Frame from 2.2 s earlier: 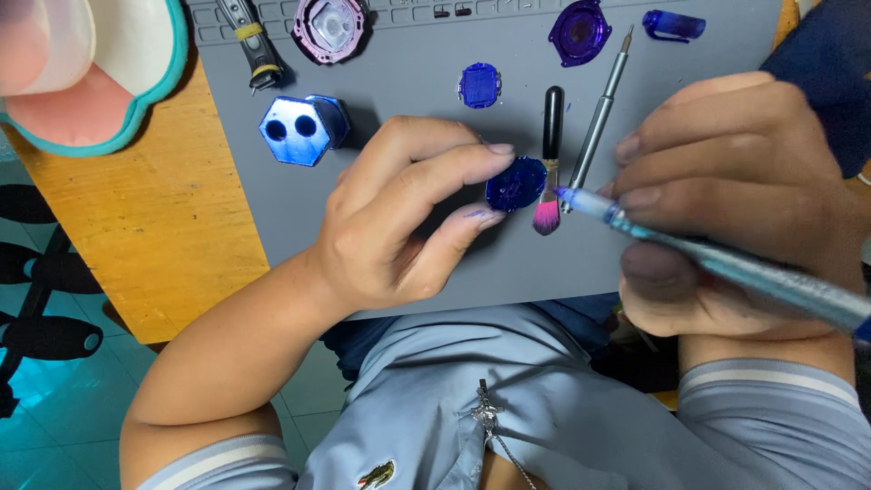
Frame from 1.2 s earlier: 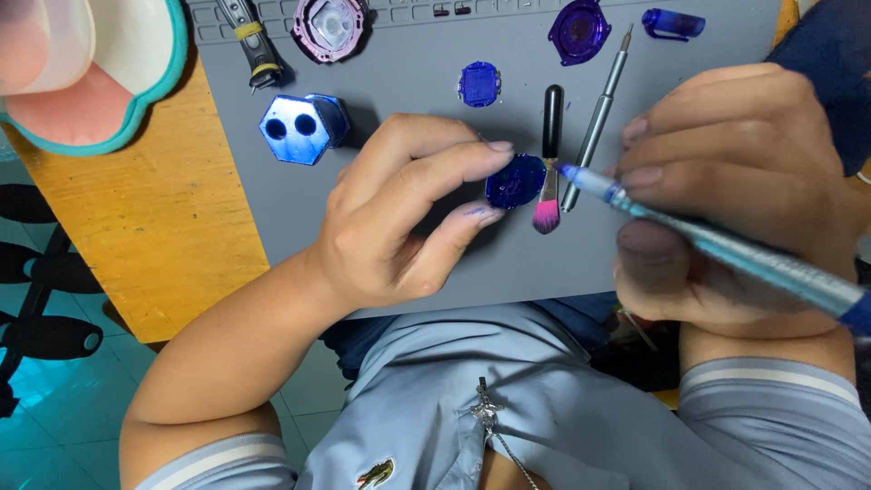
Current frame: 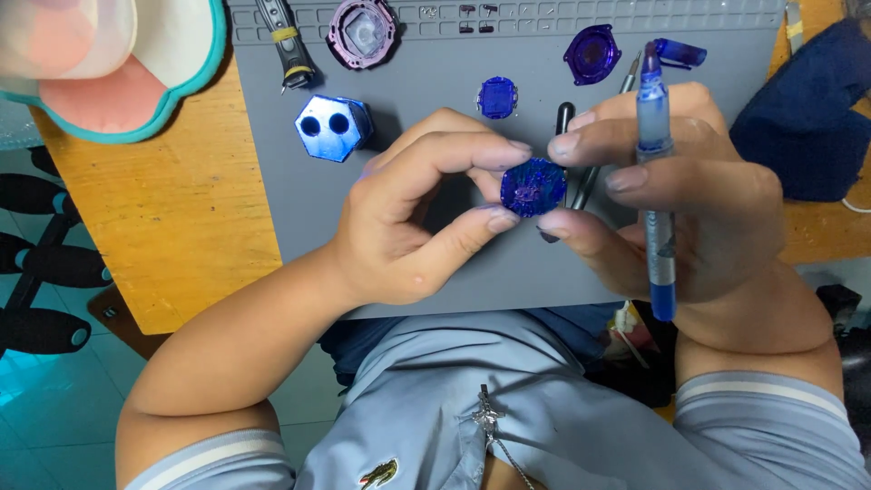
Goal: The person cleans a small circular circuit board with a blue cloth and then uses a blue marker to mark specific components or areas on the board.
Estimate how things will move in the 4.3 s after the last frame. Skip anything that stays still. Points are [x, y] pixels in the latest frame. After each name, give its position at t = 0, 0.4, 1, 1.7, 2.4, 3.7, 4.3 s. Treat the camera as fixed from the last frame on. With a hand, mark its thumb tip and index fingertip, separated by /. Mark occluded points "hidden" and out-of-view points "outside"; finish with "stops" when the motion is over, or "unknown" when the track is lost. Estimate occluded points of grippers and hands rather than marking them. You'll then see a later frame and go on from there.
round blue-inked circuit board: [533, 188] [538, 189] [541, 192] [549, 188] [520, 172] [523, 209] [517, 185]
blue marker pen: [657, 191] [656, 194] [655, 192] [659, 194] [590, 204] [630, 212] [735, 233]
left hand: [509, 209]/[516, 150] [514, 213]/[520, 154] [522, 210]/[524, 159] [521, 222]/[520, 128] [527, 211]/[520, 144] [502, 231]/[546, 184] [522, 207]/[517, 148]
right hand: [553, 223]/[631, 185] [558, 214]/[618, 197] [565, 229]/[621, 190] [559, 214]/[619, 199] [530, 195]/[552, 206] [539, 241]/[598, 215] [677, 249]/[677, 189]

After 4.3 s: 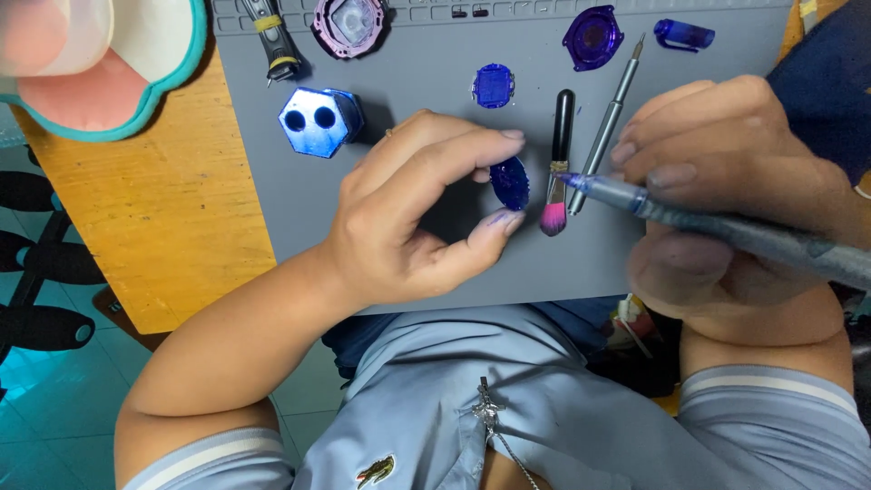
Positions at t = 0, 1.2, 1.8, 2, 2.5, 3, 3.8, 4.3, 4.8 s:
blue marker pen: [742, 234] [708, 276] [708, 280] [710, 287] [706, 286] [704, 282] [705, 289] stops
right hand: [679, 251]/[679, 185] [613, 283]/[618, 222] [615, 295]/[609, 226] [612, 293]/[610, 231] [612, 298]/[607, 226] [611, 296]/[603, 226] [609, 308]/[608, 229] stops

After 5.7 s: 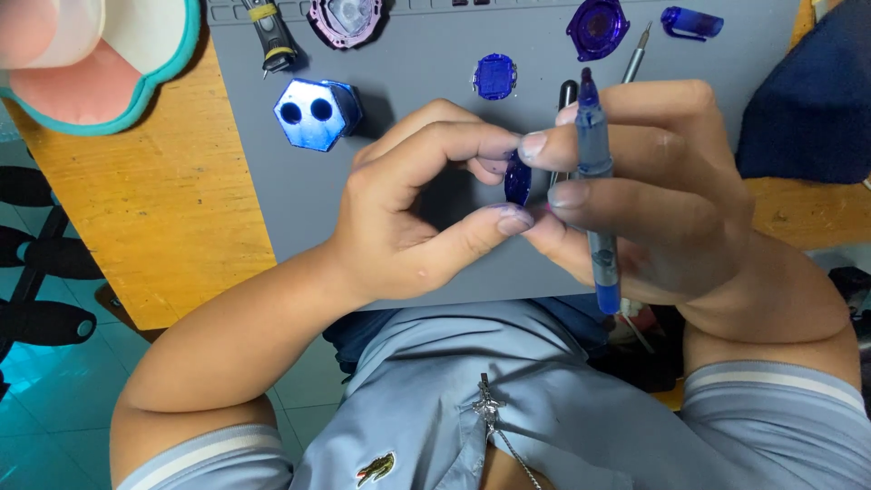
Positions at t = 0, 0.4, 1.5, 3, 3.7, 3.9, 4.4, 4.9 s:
blue marker pen: [599, 197] [611, 195] [592, 194] [708, 276] [704, 284] [708, 284] [704, 293] [728, 277]
left hand: [524, 215]/[514, 151] [515, 222]/[510, 117] [519, 212]/[516, 138] stops
right hand: [524, 201]/[564, 194] [532, 200]/[581, 191] [521, 225]/[561, 190] [610, 286]/[617, 224] [605, 296]/[614, 225] [606, 296]/[616, 230] [604, 304]/[609, 232] [624, 240]/[657, 227]

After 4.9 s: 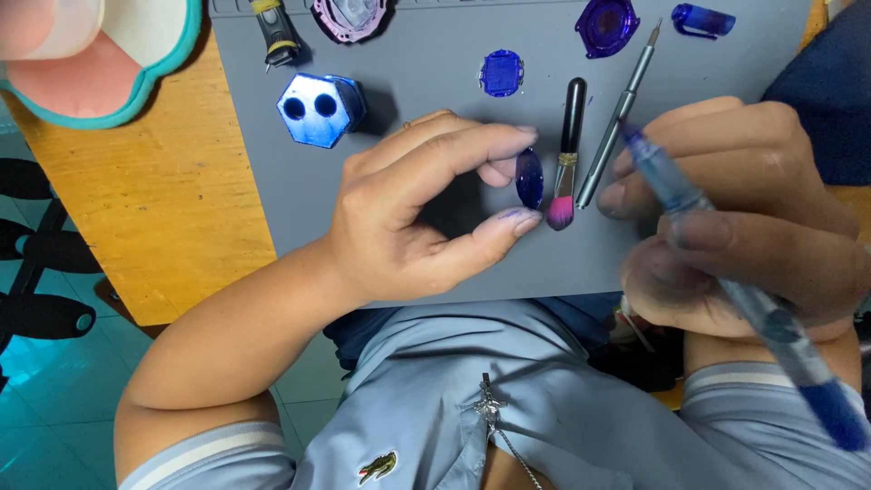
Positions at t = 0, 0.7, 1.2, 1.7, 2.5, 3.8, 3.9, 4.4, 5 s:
round blue-inked circuit board: [529, 178] [529, 187] [550, 197] [550, 197] [548, 188] [551, 223] stops
blue marker pen: [742, 282] [611, 199] [637, 205] [640, 208] [655, 203] [756, 280] [753, 284] [752, 288] [750, 281]
left hand: [535, 210]/[520, 137] [533, 216]/[525, 153] [525, 218]/[539, 145] [531, 216]/[536, 149] [533, 209]/[530, 144] [528, 224]/[550, 178] [530, 226]/[550, 182] [533, 225]/[557, 178] [526, 223]/[555, 176]
right hand: [634, 241]/[669, 230] [543, 211]/[574, 200] [550, 226]/[598, 203] [555, 234]/[610, 201] [554, 223]/[620, 202] [673, 241]/[574, 158] [654, 268]/[599, 170] [640, 267]/[657, 223] [625, 248]/[665, 230]

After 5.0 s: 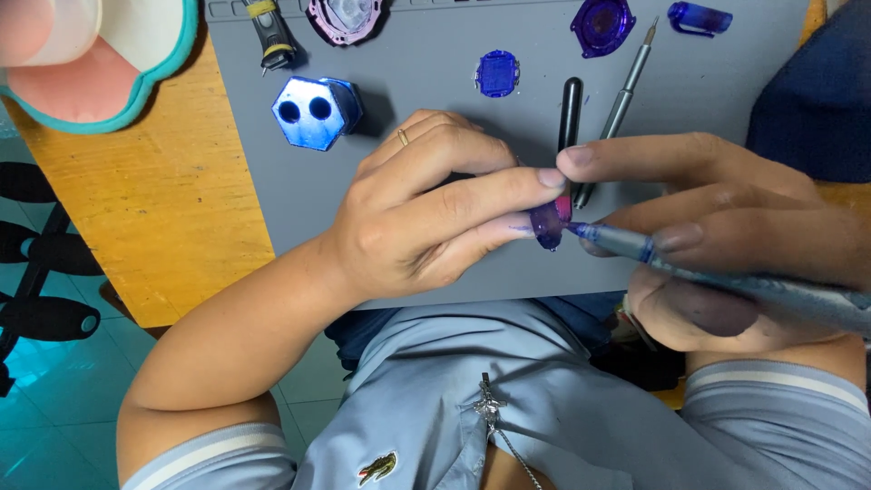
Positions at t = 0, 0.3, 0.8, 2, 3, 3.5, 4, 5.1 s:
round blue-inked circuit board: [546, 222] [545, 220] [542, 216] [539, 211] [536, 207] [532, 196] stops
blue marker pen: [749, 280] [747, 285] [748, 288] [737, 289] [736, 287] [732, 307] [722, 314] [712, 310]
left hand: [522, 224]/[550, 175] [518, 223]/[550, 172] [516, 222]/[539, 169] [519, 221]/[535, 163] [520, 221]/[531, 163] [531, 220]/[521, 154] stops
right hand: [623, 248]/[662, 230] [619, 258]/[659, 239] [654, 272]/[668, 220] [627, 273]/[650, 256] [629, 267]/[653, 247] [649, 291]/[672, 267] [642, 301]/[655, 274] [631, 316]/[642, 266]

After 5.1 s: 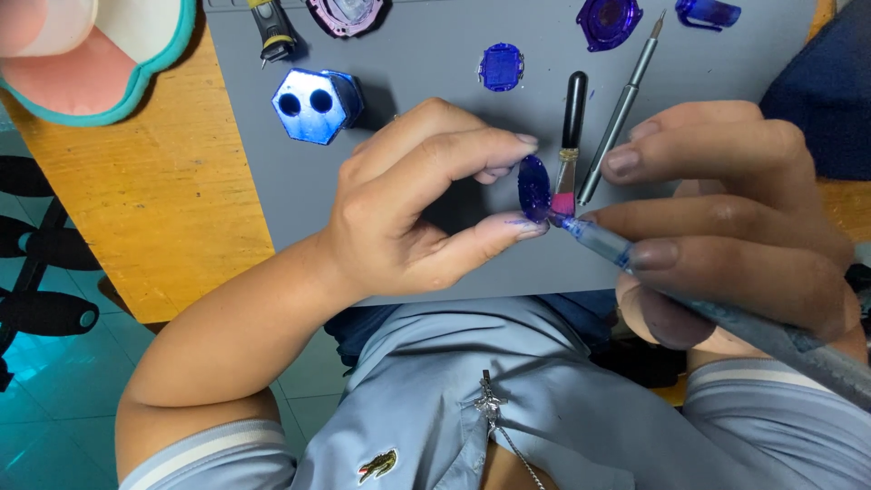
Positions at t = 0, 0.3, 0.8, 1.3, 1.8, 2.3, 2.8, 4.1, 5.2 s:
blue marker pen: [721, 309] [721, 310] [717, 317] [717, 323] [712, 325] [711, 320] [710, 322] [738, 308] [617, 176]
left hand: [535, 215]/[524, 146] [534, 217]/[521, 146] [535, 218]/[521, 148] [536, 222]/[518, 150] [534, 224]/[515, 151] [534, 220]/[513, 154] [536, 221]/[510, 150] [534, 223]/[512, 158] [508, 222]/[531, 146]
right hand: [637, 314]/[650, 265] [655, 338]/[645, 268] [653, 347]/[643, 277] [644, 336]/[636, 273] [652, 342]/[637, 267] [634, 327]/[634, 266] [630, 324]/[627, 267] [662, 278]/[674, 250] [527, 223]/[574, 179]

